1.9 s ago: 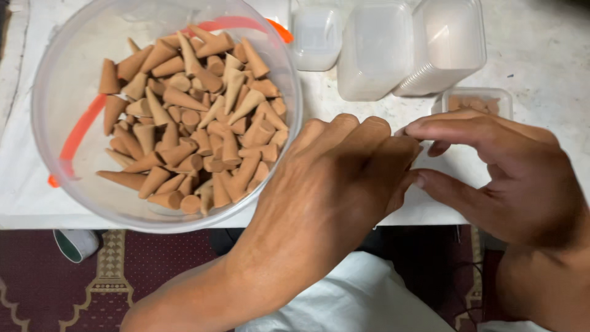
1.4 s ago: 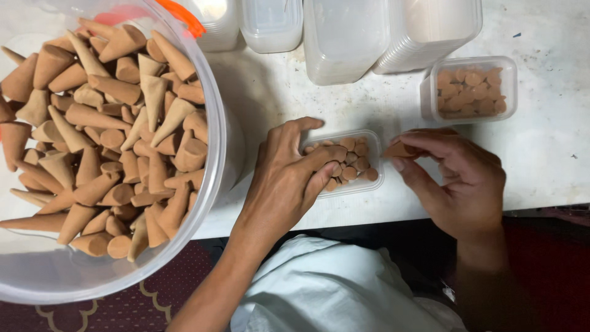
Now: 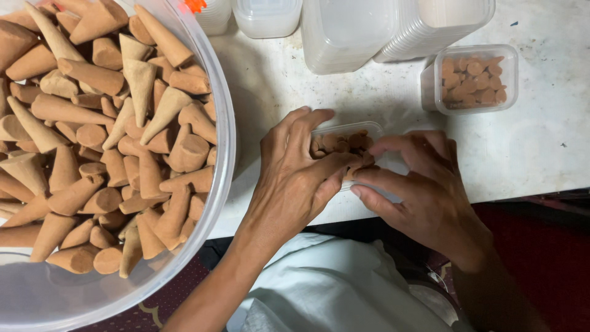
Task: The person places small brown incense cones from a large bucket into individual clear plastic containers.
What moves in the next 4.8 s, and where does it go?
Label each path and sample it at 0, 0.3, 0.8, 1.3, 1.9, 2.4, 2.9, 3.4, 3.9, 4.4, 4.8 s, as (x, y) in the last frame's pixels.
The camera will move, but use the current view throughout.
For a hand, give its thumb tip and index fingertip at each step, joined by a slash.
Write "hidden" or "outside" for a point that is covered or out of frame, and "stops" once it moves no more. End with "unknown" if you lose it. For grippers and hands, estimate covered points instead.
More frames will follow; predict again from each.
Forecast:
small clear plastic container of cones: (343, 157) (347, 157) (341, 158) (341, 157) (301, 200) (301, 200) (301, 200) (321, 177) (336, 160) (334, 159) (345, 155)
small brown incense cone: hidden hidden hidden hidden hidden hidden outside (376, 159) (340, 169) hidden hidden
left hand: (350, 165)/(358, 162) (347, 166)/(353, 163) (336, 171)/(345, 157) (332, 172)/(342, 150) (182, 321)/outside outside unknown
right hand: (355, 182)/(355, 175) (363, 181)/(364, 175) (352, 185)/(355, 161) (349, 189)/(353, 173) (260, 224)/(256, 212) (121, 213)/(126, 228) outside (386, 170)/(387, 151) (339, 174)/(341, 169) (359, 165)/(354, 153) (368, 152)/(379, 118)

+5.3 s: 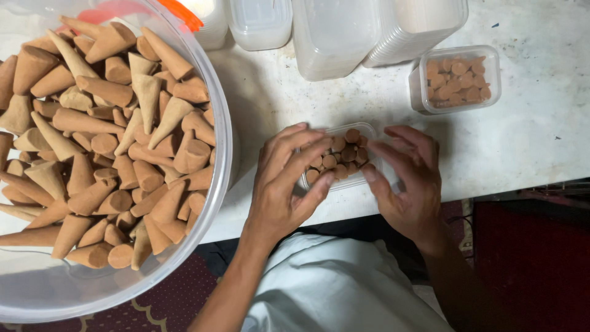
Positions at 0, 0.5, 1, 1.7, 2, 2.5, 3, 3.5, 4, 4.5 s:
small clear plastic container of cones: (337, 158) (340, 158) (345, 156) (343, 156) (344, 159) (345, 158) (343, 158) (352, 168) (352, 170) (351, 177)
left hand: (333, 174)/(330, 144) (337, 188)/(345, 163) (339, 186)/(345, 175) (338, 185)/(346, 173) (338, 192)/(334, 157) (337, 191)/(334, 151) (329, 145)/(324, 130) (328, 176)/(326, 169) (339, 147)/(340, 133) (332, 152)/(322, 137)
right hand: (365, 165)/(370, 140) (349, 180)/(357, 169) (356, 177)/(366, 166) (359, 178)/(365, 168) (350, 199)/(372, 160) (339, 188)/(357, 142) (369, 142)/(369, 110) (380, 115)/(369, 89) (374, 147)/(377, 117) (375, 162)/(377, 127)

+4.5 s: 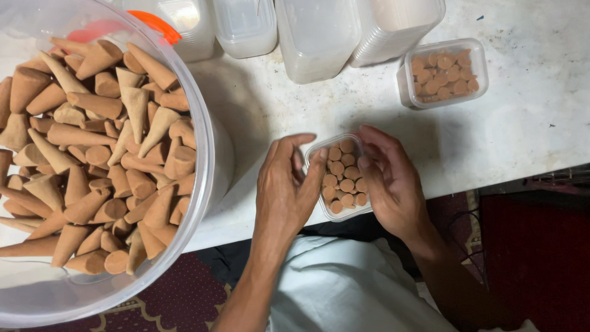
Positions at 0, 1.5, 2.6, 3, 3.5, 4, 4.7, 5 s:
small clear plastic container of cones: (342, 177) (346, 181) (340, 144) (339, 151) (340, 152) (341, 159) stops
left hand: (322, 153)/(312, 139) (347, 212)/(340, 178) (337, 176)/(322, 109) (341, 189)/(314, 122) (342, 182)/(318, 124) (335, 175)/(310, 122) (337, 180)/(327, 140) (350, 192)/(343, 140)
right hand: (365, 160)/(366, 126) (370, 189)/(364, 175) (397, 152)/(372, 116) (380, 149)/(363, 113) (387, 146)/(368, 111) (362, 147)/(367, 114) (395, 149)/(392, 126) (366, 174)/(364, 166)

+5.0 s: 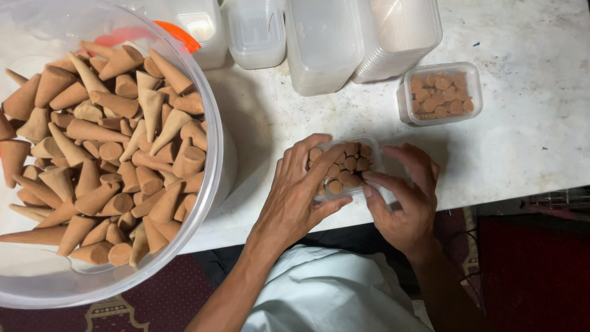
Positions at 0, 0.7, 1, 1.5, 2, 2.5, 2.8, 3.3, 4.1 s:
small clear plastic container of cones: (344, 168) (343, 168) (341, 168) (331, 168) (331, 168) (331, 168) (331, 168) (331, 168) (340, 165)
small brown incense cone: hidden hidden hidden hidden hidden hidden (55, 212) (272, 147) (380, 164)
left hand: (349, 198)/(345, 148) (345, 195)/(341, 144) (341, 206)/(322, 145) (96, 300)/outside outside outside outside (149, 201)/(173, 157) (327, 180)/(311, 140)
right hand: (366, 182)/(364, 174) (360, 186)/(356, 181) (367, 176)/(365, 173) (187, 210)/(178, 195) (105, 176)/(122, 178) (156, 206)/(170, 206) (46, 213)/(47, 213) (282, 150)/(278, 135) (384, 170)/(388, 153)

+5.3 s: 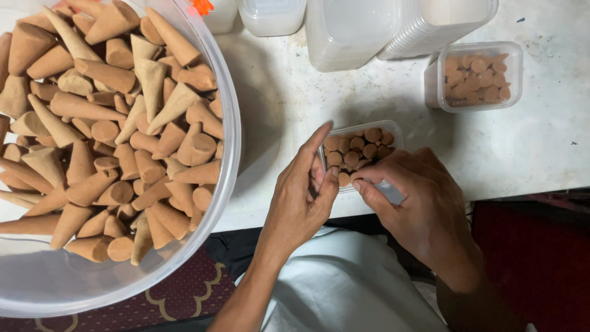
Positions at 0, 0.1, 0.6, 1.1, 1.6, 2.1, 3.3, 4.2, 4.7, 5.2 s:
small clear plastic container of cones: (360, 156) (363, 160) (361, 156) (360, 154) (357, 155) (358, 156) (355, 147) (370, 135) (352, 147) (348, 140)
left hand: (335, 172)/(330, 124) (333, 172)/(329, 127) (344, 175)/(329, 122) (349, 167)/(327, 118) (355, 165)/(318, 108) (370, 196)/(359, 160) (355, 193)/(336, 107) (355, 231)/(338, 121) (345, 190)/(340, 114) (322, 128)/(320, 105)
right hand: (359, 182)/(361, 179) (359, 183)/(360, 178) (360, 178)/(383, 123) (370, 163)/(388, 113) (385, 148)/(399, 109) (379, 165)/(381, 135) (382, 172)/(394, 106) (386, 173)/(404, 123) (377, 139)/(373, 94) (381, 122)/(371, 80)

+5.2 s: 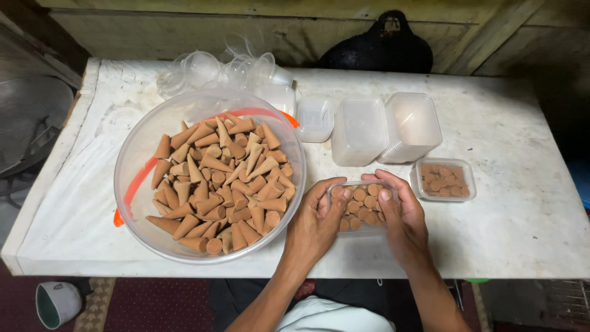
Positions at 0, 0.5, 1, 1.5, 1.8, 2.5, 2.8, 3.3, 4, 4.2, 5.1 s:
left hand: (346, 193)/(345, 182) (344, 195)/(345, 186) (370, 247)/(376, 208) (363, 236)/(367, 215) (355, 235)/(361, 206) (362, 241)/(367, 208) (359, 264)/(355, 195) (340, 197)/(342, 195) (347, 197)/(349, 192) (346, 193)/(340, 184) (365, 220)/(355, 184)
right hand: (383, 192)/(376, 170) (388, 190)/(373, 176) (397, 185)/(379, 179) (395, 194)/(383, 172) (369, 241)/(372, 195) (369, 240)/(374, 188) (369, 240)/(369, 192) (366, 237)/(375, 185) (384, 197)/(381, 180) (389, 199)/(386, 180) (390, 200)/(386, 183)

